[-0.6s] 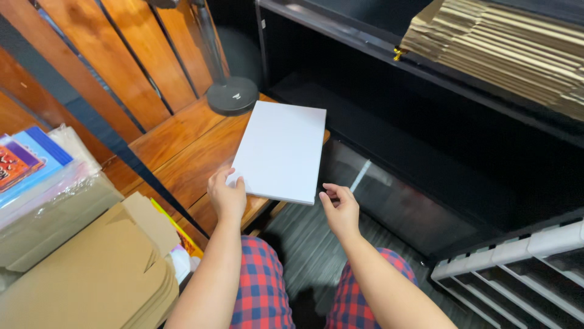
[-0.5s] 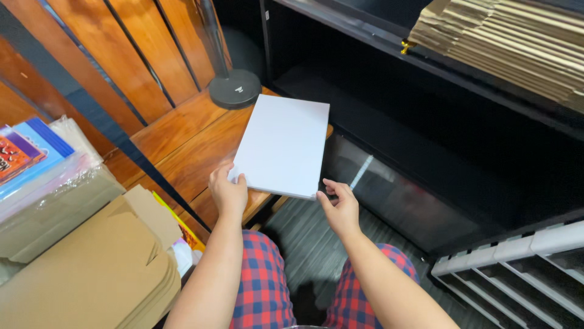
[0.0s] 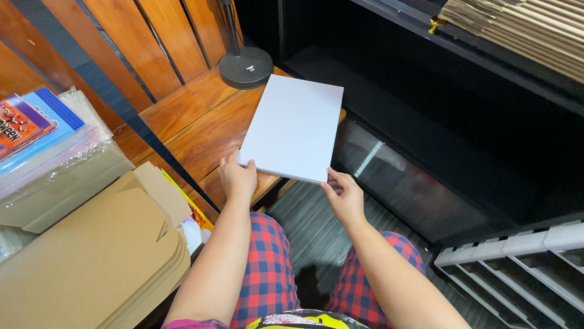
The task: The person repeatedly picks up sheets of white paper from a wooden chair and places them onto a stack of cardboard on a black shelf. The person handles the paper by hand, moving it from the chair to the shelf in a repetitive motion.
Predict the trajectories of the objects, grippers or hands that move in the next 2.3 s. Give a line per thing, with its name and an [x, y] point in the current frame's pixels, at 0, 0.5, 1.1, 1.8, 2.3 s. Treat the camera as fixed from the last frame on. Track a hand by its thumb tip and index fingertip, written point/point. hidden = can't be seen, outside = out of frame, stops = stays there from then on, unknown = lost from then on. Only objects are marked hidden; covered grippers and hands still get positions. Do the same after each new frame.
white sheet of paper: [295, 126] [294, 131] [291, 135] [281, 143] [280, 140]
left hand: [252, 161]/[238, 150] [252, 162]/[236, 155] [246, 178]/[240, 171] [253, 183]/[232, 168] [254, 179]/[235, 168]

